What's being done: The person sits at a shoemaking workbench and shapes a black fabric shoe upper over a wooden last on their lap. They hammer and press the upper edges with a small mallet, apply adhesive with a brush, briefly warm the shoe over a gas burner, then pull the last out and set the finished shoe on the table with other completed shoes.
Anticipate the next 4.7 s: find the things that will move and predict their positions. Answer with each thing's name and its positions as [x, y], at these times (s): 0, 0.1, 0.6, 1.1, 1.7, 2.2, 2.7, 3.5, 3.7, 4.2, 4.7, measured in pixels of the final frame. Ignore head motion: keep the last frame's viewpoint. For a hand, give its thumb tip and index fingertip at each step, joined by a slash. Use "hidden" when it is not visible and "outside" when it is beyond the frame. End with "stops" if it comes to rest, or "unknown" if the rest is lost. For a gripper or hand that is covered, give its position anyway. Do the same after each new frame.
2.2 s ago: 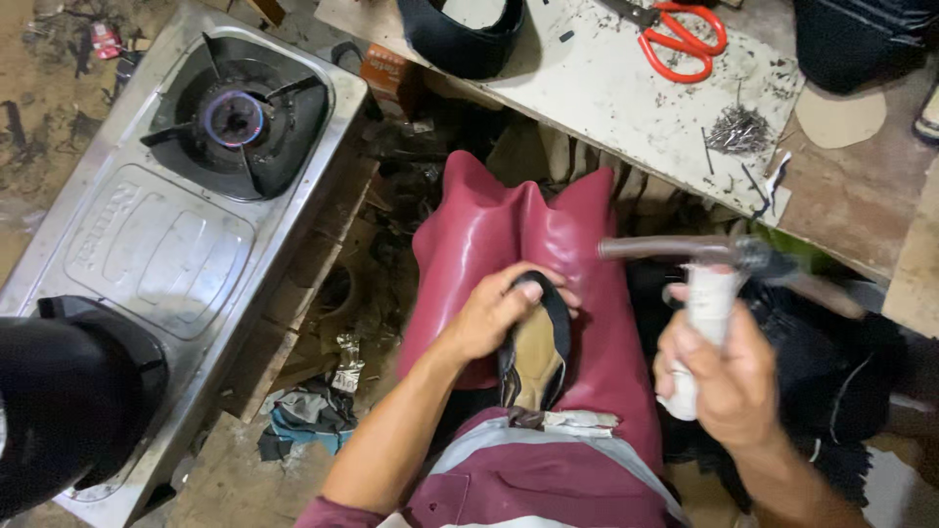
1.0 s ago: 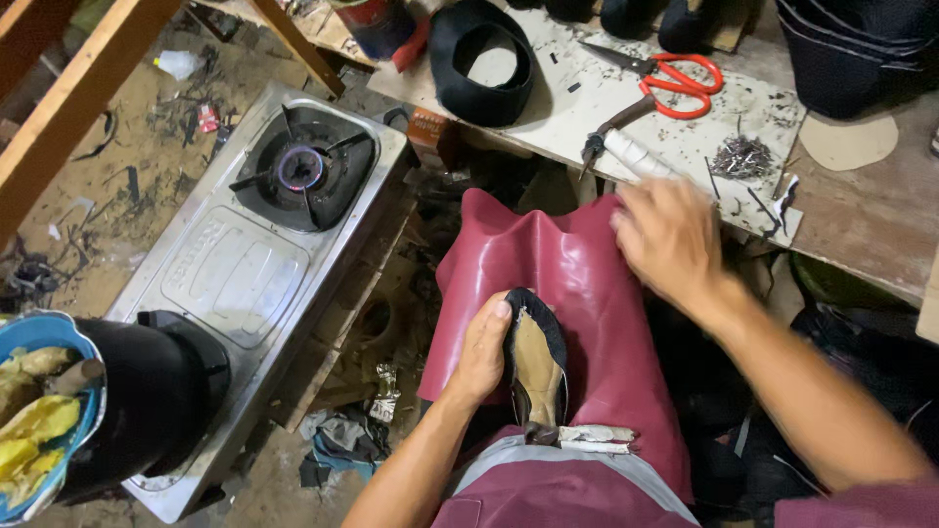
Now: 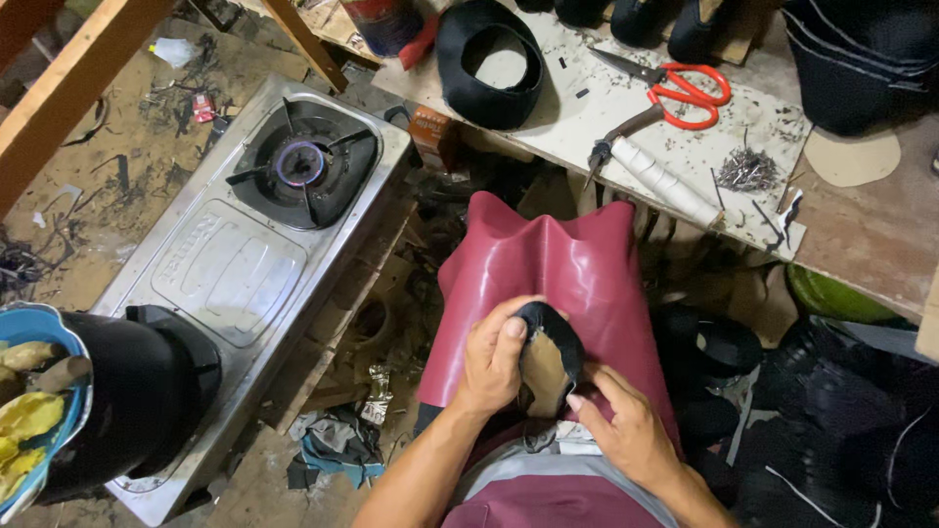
black shoe on a wooden last: [546, 364] [544, 354] [590, 385] [484, 328] [542, 345] [567, 435] [562, 389] [587, 397] [584, 396] [534, 361] [537, 354]
pincers with white wrapped handles: [563, 437] [563, 437] [563, 437] [588, 458] [616, 468] [616, 468] [616, 468] [616, 468] [616, 468] [616, 468] [610, 439]
left hand: [519, 319]/[540, 302] [510, 310]/[532, 289] [575, 382]/[589, 352] [391, 292]/[430, 261] [455, 250]/[511, 232] [530, 293]/[555, 305] [563, 414]/[552, 308] [583, 416]/[591, 319] [583, 410]/[589, 322] [520, 301]/[515, 253] [530, 308]/[527, 258]
right hand: [576, 401]/[577, 367] [582, 392]/[586, 357] [616, 402]/[599, 375] [611, 480]/[596, 442] [577, 442]/[602, 376] [589, 511]/[600, 468] [568, 387]/[576, 310] [605, 404]/[588, 346] [601, 401]/[585, 349] [588, 395]/[590, 358] [623, 454]/[623, 411]

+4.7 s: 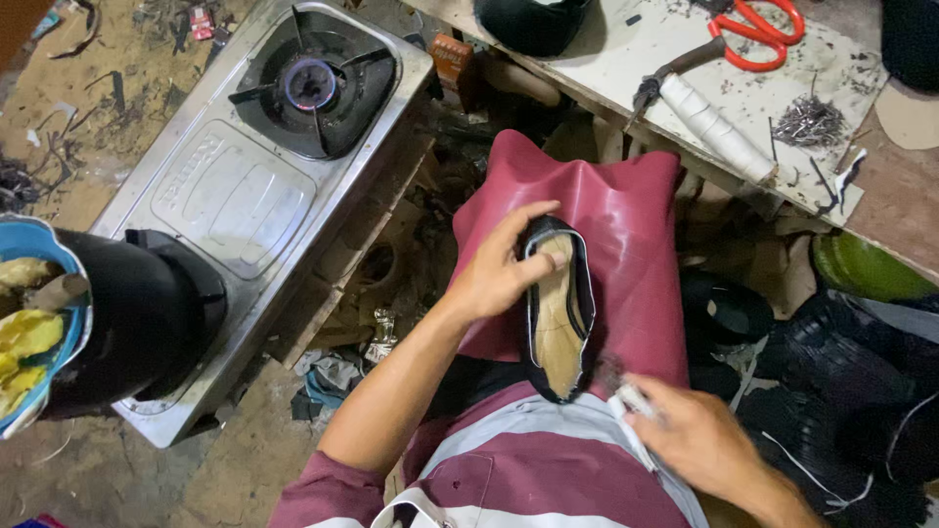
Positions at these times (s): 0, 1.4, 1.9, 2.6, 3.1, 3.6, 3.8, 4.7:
black shoe on a wooden last: [556, 311] [588, 308] [588, 315] [589, 325] [613, 331] [603, 324] [611, 343] [647, 282]
pincers with white wrapped handles: [628, 402] [618, 320] [641, 327] [672, 337] [715, 365] [665, 333] [704, 348] [735, 303]
left hand: [555, 262]/[554, 209] [588, 280]/[584, 237] [466, 203]/[465, 170] [594, 306]/[587, 236] [619, 352]/[623, 273] [614, 329]/[610, 256] [605, 340]/[590, 247] [588, 366]/[590, 285]
right hand: [631, 416]/[635, 375] [624, 317]/[619, 320] unknown

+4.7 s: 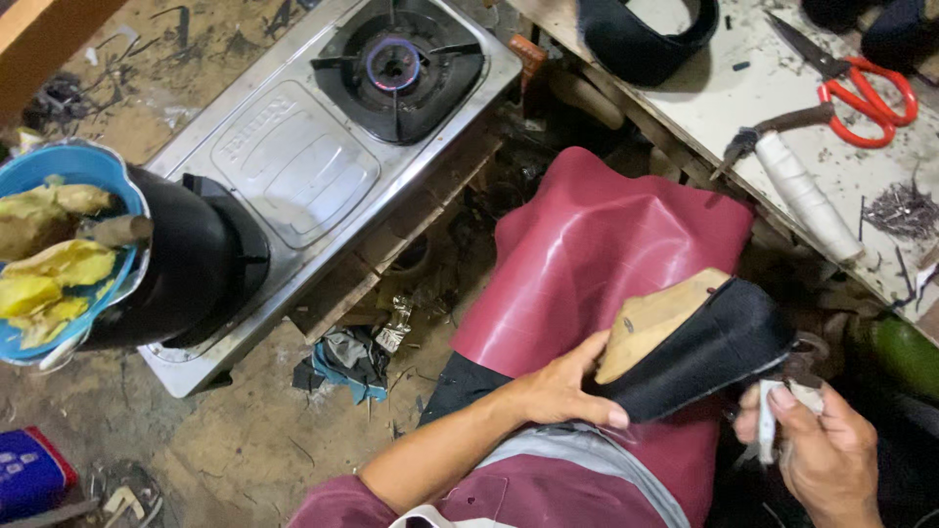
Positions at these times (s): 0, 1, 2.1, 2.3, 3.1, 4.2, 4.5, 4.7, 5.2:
black shoe on a wooden last: [693, 346] outside [644, 279] [649, 278] [667, 276] stops
pincers with white wrapped handles: [789, 393] [653, 390] [610, 348] [607, 346] [621, 331] [670, 323] [674, 323] [686, 331] [702, 340]
left hand: [617, 419]/[629, 334] [386, 30]/outside [566, 287]/[581, 256] [570, 308]/[587, 273] [602, 308]/[627, 274] [638, 304]/[665, 273] [641, 302]/[669, 270] [640, 297]/[671, 258] [622, 302]/[653, 261]
right hand: [777, 400]/[755, 395] [648, 389]/[648, 372] [605, 365]/[593, 347] [606, 364]/[597, 340] [634, 363]/[638, 316] [682, 353]/[693, 309] [684, 358]/[690, 315] [690, 358]/[695, 329] [681, 339]/[692, 341]

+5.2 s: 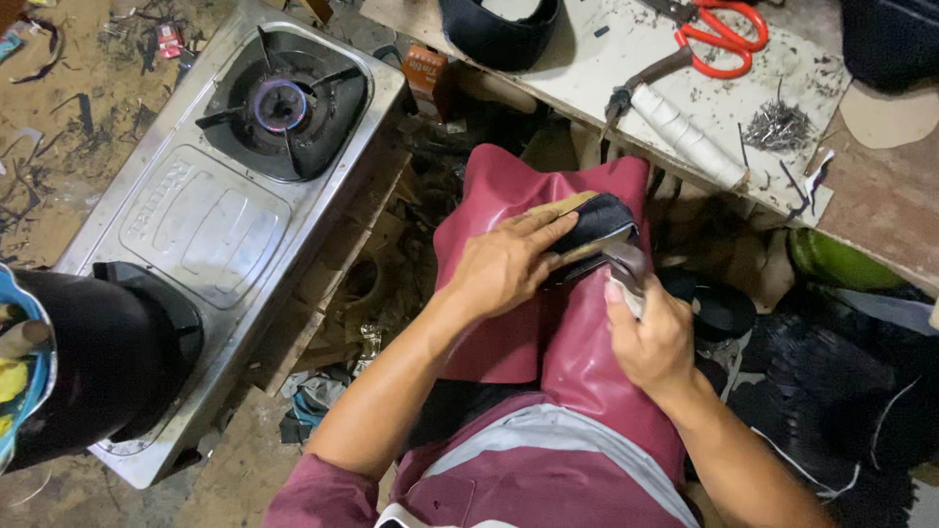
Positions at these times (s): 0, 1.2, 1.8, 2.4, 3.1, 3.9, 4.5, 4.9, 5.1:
black shoe on a wooden last: [581, 235] [556, 231] [591, 227] [558, 230] [568, 239] [581, 237] [584, 231] stops
pincers with white wrapped handles: [628, 282] [543, 336] [556, 334] [562, 313] [560, 299] [584, 294] [585, 298] [599, 278] [611, 291]
left hand: [547, 266]/[565, 220] [508, 286]/[513, 216] [607, 234]/[633, 170] [503, 291]/[506, 242] [506, 297]/[525, 254] [534, 285]/[551, 239] [552, 267]/[557, 213] [561, 266]/[564, 212] [569, 254]/[570, 199]
right hand: [609, 285]/[620, 285] [530, 322]/[541, 308] [552, 345]/[562, 336] [562, 329]/[559, 321] [571, 329]/[570, 289] [590, 319]/[585, 284] [582, 305]/[573, 280] [613, 304]/[612, 270] [619, 311]/[614, 288]

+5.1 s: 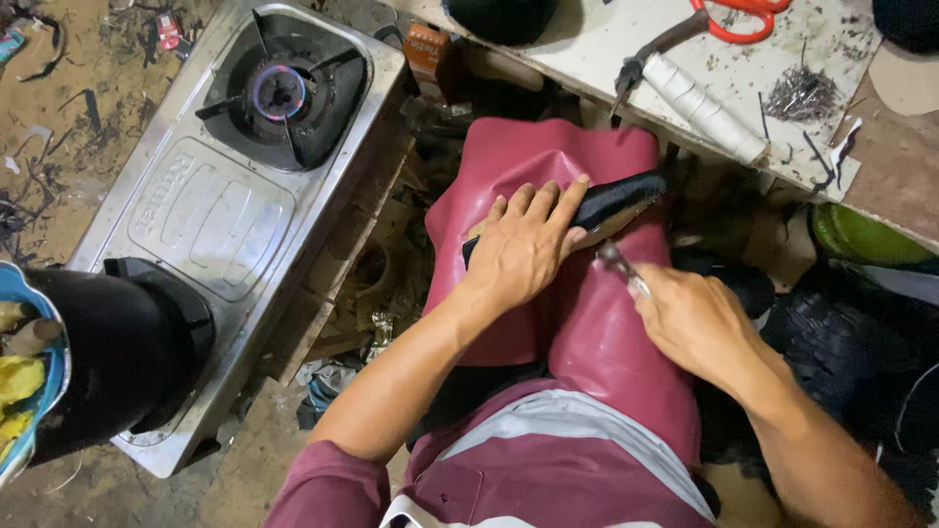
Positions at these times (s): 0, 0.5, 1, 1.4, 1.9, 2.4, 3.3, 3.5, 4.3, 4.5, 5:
black shoe on a wooden last: [599, 208] [600, 218] [571, 215] [569, 211] [571, 214] [571, 203] [561, 336] [569, 348] [561, 349] [554, 348] [551, 342]
pincers with white wrapped handles: [625, 273] [663, 287] [619, 240] [631, 300] [591, 256] [677, 240] [615, 334] [623, 331] [617, 329] [616, 331] [594, 307]
left hand: [581, 235]/[581, 178] [574, 248]/[578, 185] [494, 255]/[495, 208] [485, 254]/[493, 212] [488, 258]/[496, 215] [484, 229]/[492, 198] [562, 280]/[586, 247] [577, 268]/[602, 268] [571, 263]/[586, 278] [559, 263]/[577, 277] [543, 254]/[566, 268]
right hand: [634, 293]/[629, 269] [638, 281]/[640, 273] [610, 252]/[625, 262] [572, 279]/[582, 270] [590, 269]/[598, 267] [663, 252]/[655, 262] [616, 353]/[595, 349] [627, 348]/[603, 346] [623, 348]/[635, 347] [620, 350]/[615, 353] [593, 329]/[598, 334]

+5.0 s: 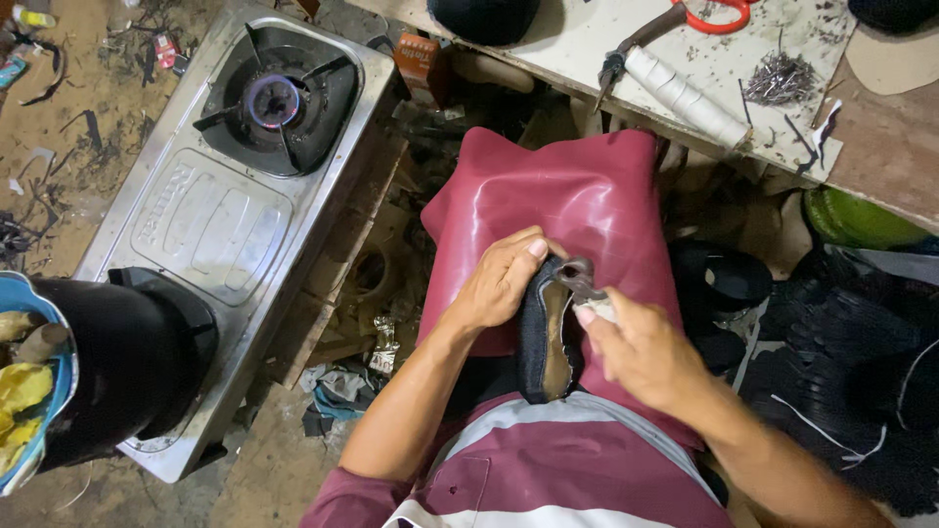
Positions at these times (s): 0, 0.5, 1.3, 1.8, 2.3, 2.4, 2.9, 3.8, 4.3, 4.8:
pincers with white wrapped handles: [588, 296] [667, 343] [586, 269] [611, 284] [599, 293] [609, 292] [597, 298] [602, 301] [603, 308] [605, 312]
left hand: [536, 245]/[559, 259] [507, 234]/[536, 250] [561, 293]/[573, 220] [577, 284]/[582, 229] [569, 272]/[576, 226] [575, 277]/[582, 229] [568, 272]/[582, 237] [577, 288]/[590, 245] [578, 290]/[590, 250] [579, 292]/[596, 257]
right hand: [588, 318]/[594, 323] [606, 324]/[596, 312] [644, 306]/[602, 252] [628, 314]/[612, 269] [601, 312]/[597, 277] [609, 314]/[600, 286] [602, 319]/[603, 264] [610, 329]/[614, 273] [611, 336]/[611, 280] [614, 343]/[617, 290]

